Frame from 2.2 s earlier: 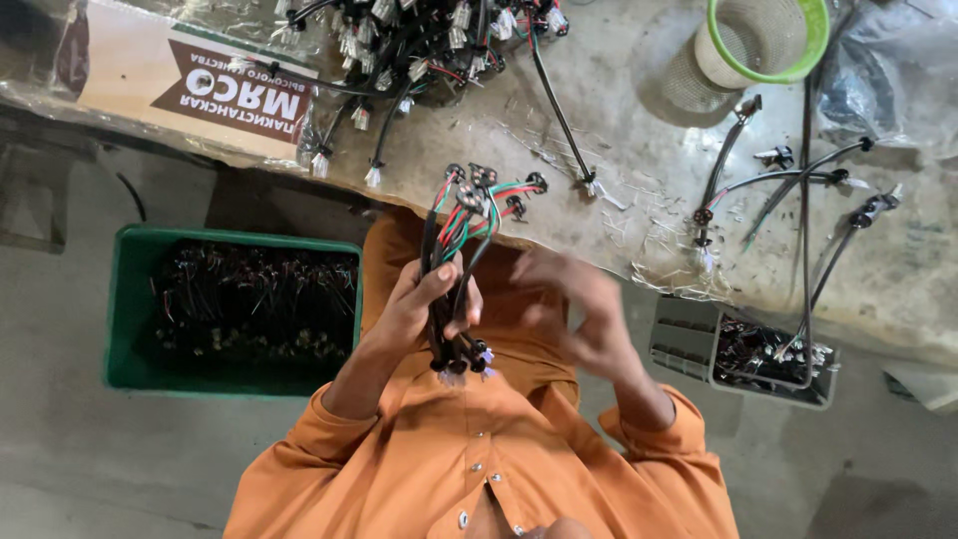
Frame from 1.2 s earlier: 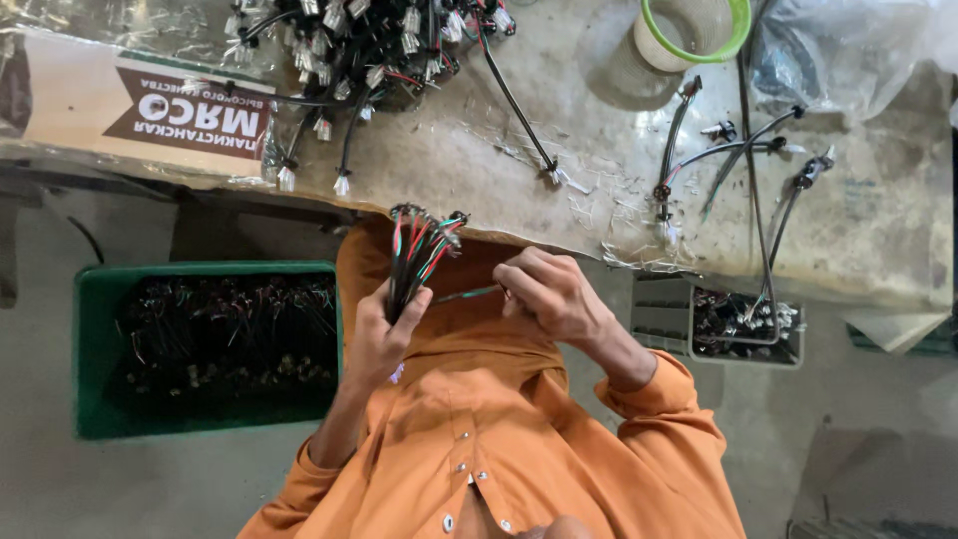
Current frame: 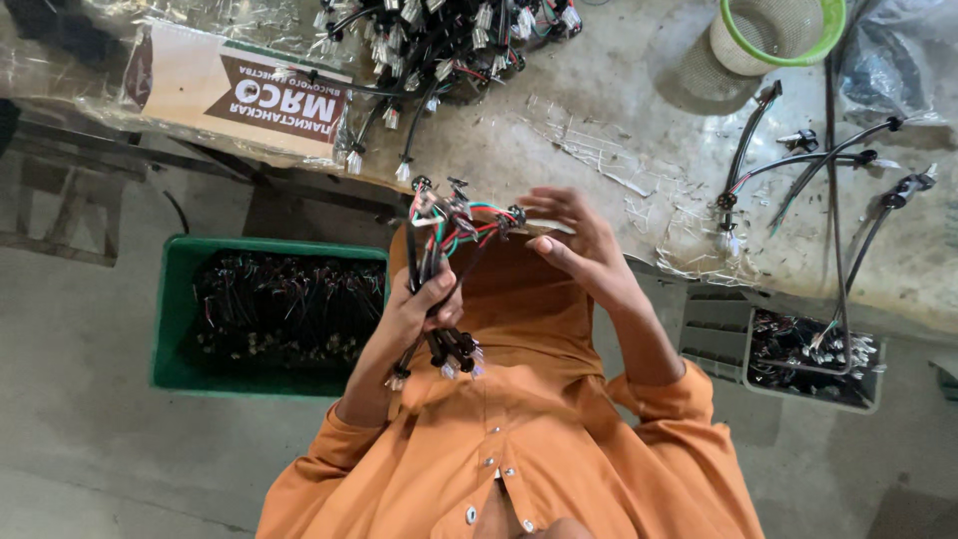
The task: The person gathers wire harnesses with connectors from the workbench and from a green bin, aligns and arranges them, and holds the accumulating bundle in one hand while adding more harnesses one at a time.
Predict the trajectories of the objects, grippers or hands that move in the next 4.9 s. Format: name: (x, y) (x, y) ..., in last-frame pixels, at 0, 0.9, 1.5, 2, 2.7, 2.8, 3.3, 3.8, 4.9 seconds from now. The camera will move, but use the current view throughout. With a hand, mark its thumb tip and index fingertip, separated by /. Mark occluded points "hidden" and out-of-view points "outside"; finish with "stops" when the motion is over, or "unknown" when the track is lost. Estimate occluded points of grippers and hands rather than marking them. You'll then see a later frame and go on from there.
bundle of black wire harnesses: (442, 269) (351, 296) (362, 273) (391, 263) (460, 243) (454, 236) (459, 260) (435, 280) (410, 267)
black wire harness with white connector: (416, 126) (416, 126) (529, 221) (650, 111) hidden hidden hidden hidden hidden
black wire harness with white connector: hidden hidden hidden (540, 67) (540, 67) (540, 67) (540, 67) (540, 67) (584, 75)
left hand: (447, 274)/(445, 285) (372, 291)/(377, 296) (387, 278)/(388, 278) (416, 258)/(409, 263) (478, 245)/(486, 248) (477, 239)/(479, 246) (474, 276)/(466, 287) (451, 294)/(456, 281) (447, 271)/(416, 294)
right hand: (537, 240)/(533, 205) (457, 209)/(429, 187) (544, 225)/(526, 213) (656, 113)/(637, 124) (453, 333)/(455, 322) (465, 330)/(463, 319) (512, 282)/(514, 262) (519, 280)/(521, 268) (652, 104)/(656, 93)

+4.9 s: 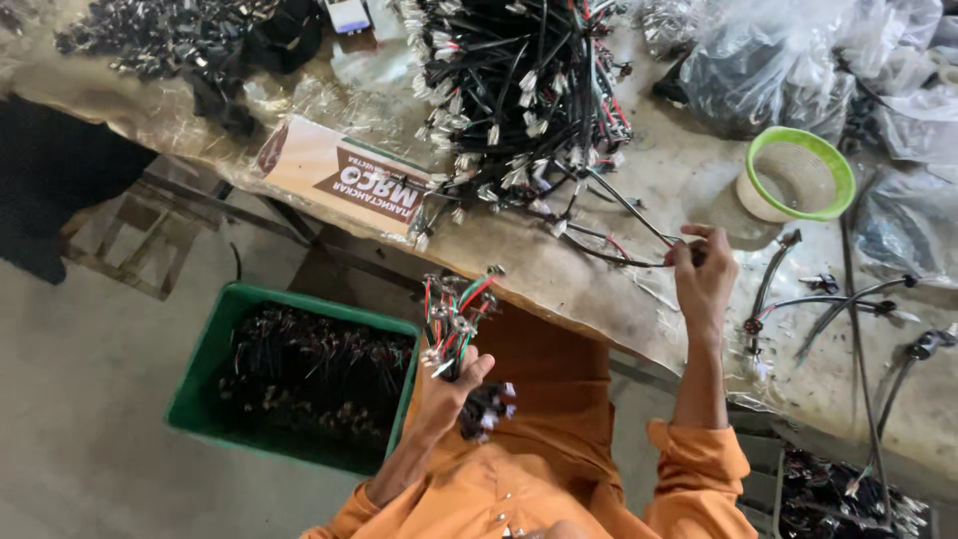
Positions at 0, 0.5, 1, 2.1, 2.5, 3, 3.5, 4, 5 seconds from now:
bundle of black wire harnesses: (457, 347) (462, 344) (461, 357) (516, 378) (506, 383) (453, 363) (541, 389) (496, 363) (505, 380)
black wire harness with white connector: (632, 211) (606, 243) (736, 199) hidden hidden hidden hidden hidden hidden
black wire harness with white connector: (587, 249) (587, 249) (587, 249) (587, 249) (587, 249) (649, 324) hidden hidden hidden
black wire harness with white connector: (576, 228) (576, 228) (576, 228) (576, 228) (576, 228) (576, 228) (576, 228) (569, 242) (573, 403)
left hand: (489, 357)/(457, 374) (485, 349)/(474, 370) (484, 359)/(465, 383) (512, 394)/(519, 372) (514, 409)/(513, 398) (485, 381)/(468, 377) (540, 425)/(552, 390) (514, 385)/(509, 388) (510, 412)/(511, 404)
right hand: (689, 242)/(693, 234) (649, 280)/(645, 267) (691, 265)/(677, 269) (544, 428)/(541, 410) (609, 385)/(595, 362) (685, 372)/(694, 375) (593, 421)/(603, 413) (602, 260)/(621, 233) (581, 424)/(576, 416)

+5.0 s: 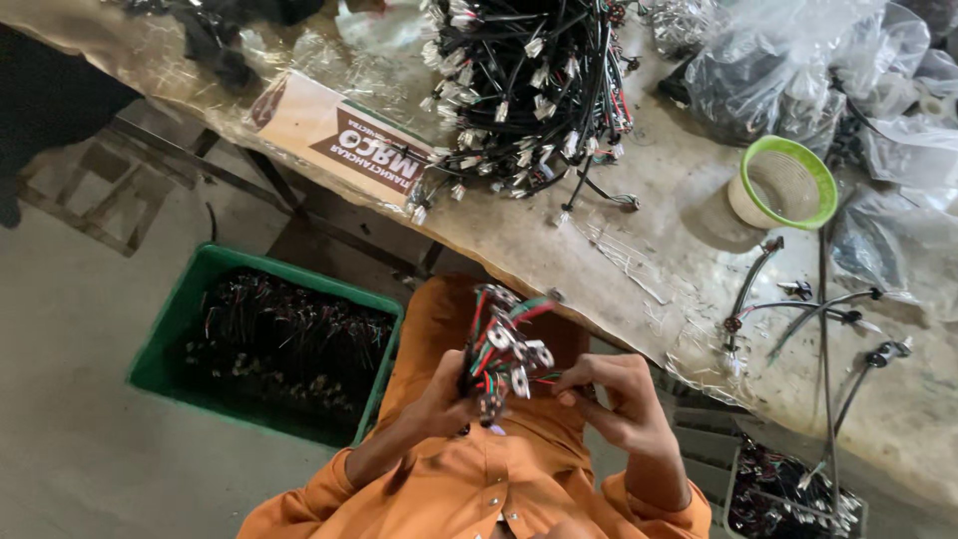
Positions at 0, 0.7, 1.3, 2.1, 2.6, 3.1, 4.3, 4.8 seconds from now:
bundle of black wire harnesses: (491, 359) (433, 341) (410, 329) (461, 336) (467, 343) (419, 339) (534, 367) (736, 346)
black wire harness with white connector: (599, 190) (591, 179) (738, 210) (528, 357) (534, 345) hidden hidden hidden
left hand: (493, 391)/(495, 383) (459, 352)/(450, 357) (439, 330)/(428, 343) (480, 360)/(480, 346) (490, 363)/(489, 354) (456, 352)/(440, 330) (523, 393)/(498, 321) (422, 213)/(425, 202)
right hand: (566, 405)/(562, 396) (592, 178)/(611, 134) (738, 238)/(745, 241) (565, 383)/(570, 373) (557, 347)/(562, 311) (451, 316)/(463, 251) (496, 390)/(503, 348) (708, 325)/(732, 333)

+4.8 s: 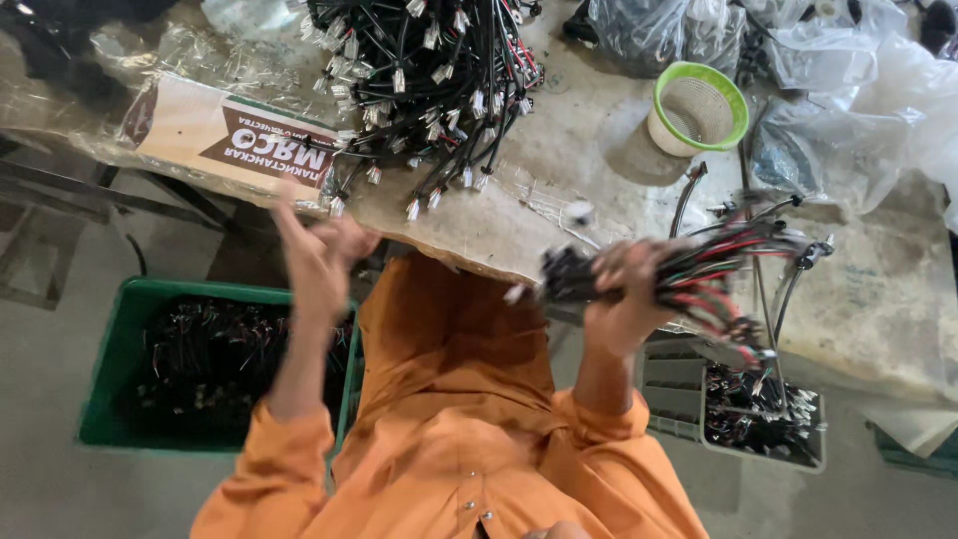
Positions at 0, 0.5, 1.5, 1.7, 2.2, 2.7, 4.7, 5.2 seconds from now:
bundle of black wire harnesses: (659, 274) (645, 236) (629, 365) (608, 347) (578, 334) (611, 327) (610, 300) (600, 304)
left hand: (323, 201)/(332, 188) (378, 253)/(357, 218) (447, 287)/(497, 271) (479, 299)/(516, 299) (482, 301)/(524, 305) (363, 215)/(370, 212) unknown
right hand: (630, 259)/(653, 263) (603, 204)/(618, 215) (648, 381)/(651, 370) (595, 356)/(611, 344) (576, 347)/(583, 330) (611, 320)/(622, 318) (587, 293)/(598, 293) (570, 299)/(584, 297)

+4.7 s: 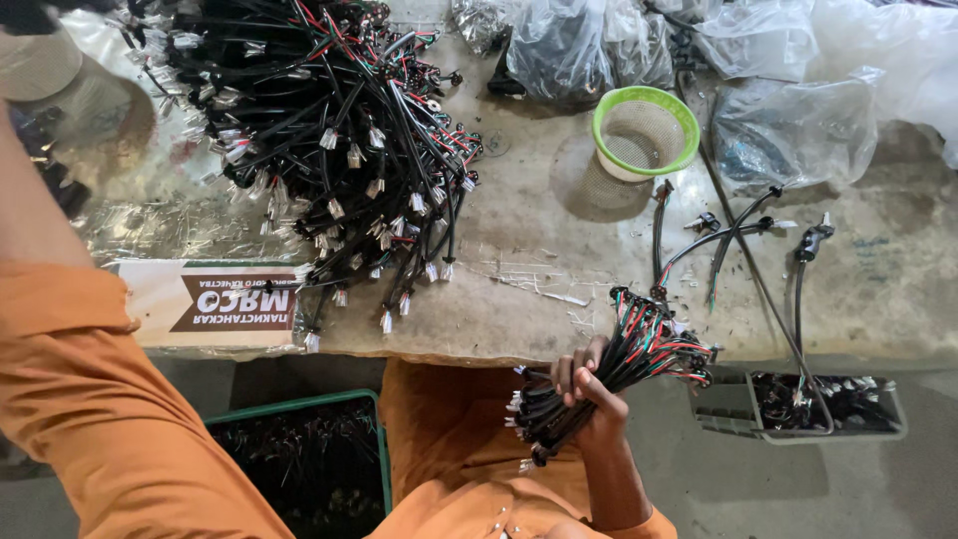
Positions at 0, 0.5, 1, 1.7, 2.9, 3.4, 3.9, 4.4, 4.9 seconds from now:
bundle of black wire harnesses: (606, 374) (598, 380) (550, 392) (532, 430) (372, 469) (450, 420) (451, 484) (386, 457) (333, 495)
black wire harness with white connector: hidden hidden hidden hidden hidden (439, 251) (439, 251) (433, 429) hidden
right hand: (580, 375)/(593, 367) (565, 384)/(580, 375) (508, 408)/(526, 398) (483, 440)/(493, 422) (489, 264)/(518, 257) (488, 505)/(493, 487) (486, 451)/(458, 386) (466, 423)/(466, 414) (460, 289)/(435, 257)

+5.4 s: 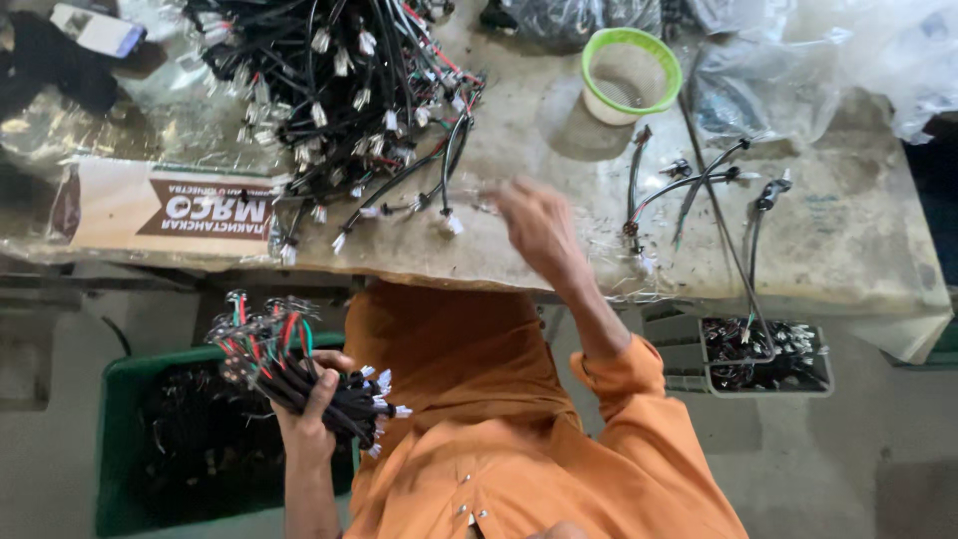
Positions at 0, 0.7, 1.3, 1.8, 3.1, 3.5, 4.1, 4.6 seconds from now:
bundle of black wire harnesses: (307, 382) (440, 354) (400, 352) (392, 353) (441, 352) (413, 336) (332, 289) (321, 323)
left hand: (335, 373)/(322, 373) (464, 370)/(456, 367) (429, 369)/(426, 362) (424, 371)/(416, 356) (446, 375)/(437, 379) (432, 338)/(424, 329) (359, 289)/(344, 287) (338, 342)/(337, 340)
right hand: (505, 207)/(487, 194) (547, 392)/(550, 371) (521, 384)/(500, 363) (515, 344)/(480, 356) (528, 353)/(528, 341) (599, 304)/(598, 301) (534, 228)/(544, 224) (523, 241)/(530, 238)

